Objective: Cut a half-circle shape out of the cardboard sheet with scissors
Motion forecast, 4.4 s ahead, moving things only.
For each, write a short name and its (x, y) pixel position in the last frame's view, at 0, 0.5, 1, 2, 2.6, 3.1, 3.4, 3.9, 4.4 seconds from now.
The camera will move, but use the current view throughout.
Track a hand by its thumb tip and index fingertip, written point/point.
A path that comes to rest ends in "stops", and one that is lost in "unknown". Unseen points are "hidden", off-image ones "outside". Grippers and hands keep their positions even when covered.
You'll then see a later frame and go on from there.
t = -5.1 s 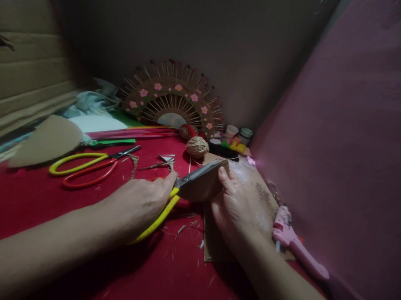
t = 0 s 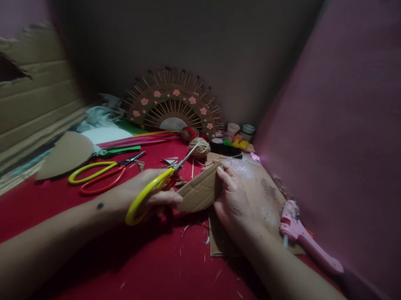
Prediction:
large scissors with yellow and red handles: (169, 173) (176, 180) (166, 173) (160, 166) (156, 161) (161, 165) (166, 176) (155, 167) (157, 164)
half-circle cardboard piece: (199, 191) (199, 196) (199, 179) (197, 185) (198, 185) (206, 184) (213, 182) (191, 194) (202, 182)
left hand: (185, 198)/(180, 190) (186, 205)/(183, 189) (183, 188)/(175, 199) (183, 187)/(174, 187) (180, 189)/(178, 171) (182, 196)/(182, 165) (182, 195)/(179, 176) (180, 181)/(176, 181) (182, 184)/(176, 171)
right hand: (218, 169)/(219, 164) (220, 167)/(218, 174) (218, 169)/(209, 163) (197, 180)/(194, 170) (200, 187)/(194, 172) (202, 192)/(196, 184) (205, 193)/(203, 181) (196, 187)/(192, 171) (198, 186)/(201, 170)

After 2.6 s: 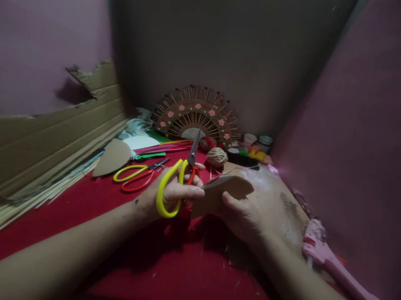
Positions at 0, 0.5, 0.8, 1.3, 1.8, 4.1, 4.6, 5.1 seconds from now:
large scissors with yellow and red handles: (186, 167) (189, 171) (193, 181) (183, 173) (186, 170) (199, 195) (196, 188) (193, 180)
half-circle cardboard piece: (221, 192) (229, 191) (235, 190) (214, 200) (223, 190) (239, 182) stops
left hand: (206, 194)/(203, 178) (208, 200)/(206, 173) (206, 199)/(203, 182) (204, 187)/(199, 186) (208, 189)/(201, 178) (198, 197)/(203, 193) unknown
right hand: (223, 194)/(216, 179) (225, 198)/(219, 190) (228, 199)/(227, 188) (219, 193)/(215, 178) (221, 193)/(222, 178) (236, 182)/(239, 169) (236, 183)/(239, 167) (236, 183)/(239, 170)

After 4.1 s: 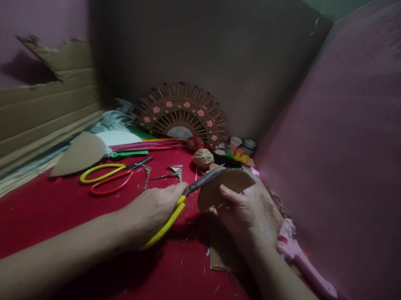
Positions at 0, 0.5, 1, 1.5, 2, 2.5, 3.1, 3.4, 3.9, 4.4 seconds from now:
large scissors with yellow and red handles: (182, 199) (180, 191) (177, 183) (168, 173) (174, 183) (187, 192) (185, 195) (188, 199) (189, 200) (186, 198)
half-circle cardboard piece: (224, 186) (225, 187) (224, 187) (199, 208) (217, 191) (229, 181) (237, 175) (238, 174) (237, 175) (235, 177)
right hand: (221, 186)/(225, 173) (222, 186)/(225, 171) (222, 186)/(225, 174) (197, 203)/(201, 184) (218, 189)/(223, 175) (235, 173)/(238, 167) (239, 170)/(234, 166) (240, 170)/(231, 165) (237, 170)/(229, 164) (234, 171)/(227, 170)

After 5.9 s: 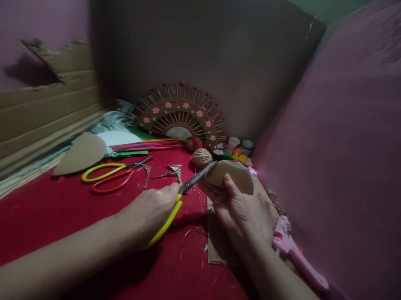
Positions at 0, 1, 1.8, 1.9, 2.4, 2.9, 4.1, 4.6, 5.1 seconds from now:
half-circle cardboard piece: (230, 176) (226, 179) (223, 182) (223, 183) (220, 185) (220, 185) (219, 190) stops
left hand: (174, 204)/(177, 202) (175, 208)/(180, 203) (177, 198)/(181, 191) (178, 199)/(182, 191) (179, 202)/(180, 197) (175, 209)/(176, 205) (176, 207)/(179, 204) (169, 211)/(172, 206) (171, 208)/(175, 206)
right hand: (224, 174)/(221, 167) (222, 177)/(225, 169) (219, 180)/(223, 170) (218, 181)/(222, 172) (216, 184)/(219, 171) (215, 184)/(217, 174) (216, 181)/(220, 174) (216, 183)/(220, 174) (213, 186)/(219, 173)

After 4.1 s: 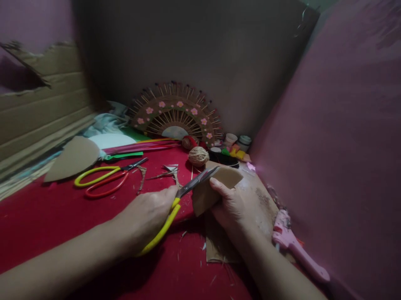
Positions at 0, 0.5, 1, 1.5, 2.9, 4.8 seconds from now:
large scissors with yellow and red handles: (177, 201) (174, 201) (174, 201) (170, 192) (175, 201) (173, 203)
half-circle cardboard piece: (214, 187) (214, 188) (213, 190) (214, 190) (210, 193) (208, 200)
left hand: (171, 207)/(175, 204) (165, 212)/(169, 206) (167, 208)/(172, 206) (169, 207)/(173, 194) (173, 207)/(176, 203) (168, 212)/(173, 204)
right hand: (212, 179)/(216, 171) (211, 180)/(216, 172) (209, 184)/(214, 171) (211, 183)/(215, 173) (205, 190)/(210, 172) (210, 183)/(208, 176)

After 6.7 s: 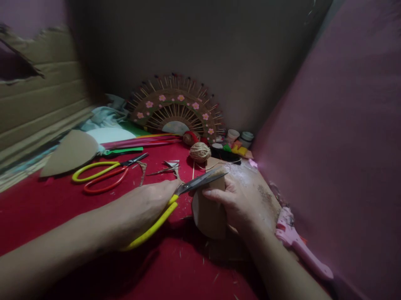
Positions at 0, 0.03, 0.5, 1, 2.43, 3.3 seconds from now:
right hand: (205, 193)/(200, 182) (205, 193)/(200, 182) (204, 194)/(201, 181) (203, 195)/(200, 185) (202, 200)/(199, 189) (207, 187)/(207, 187)

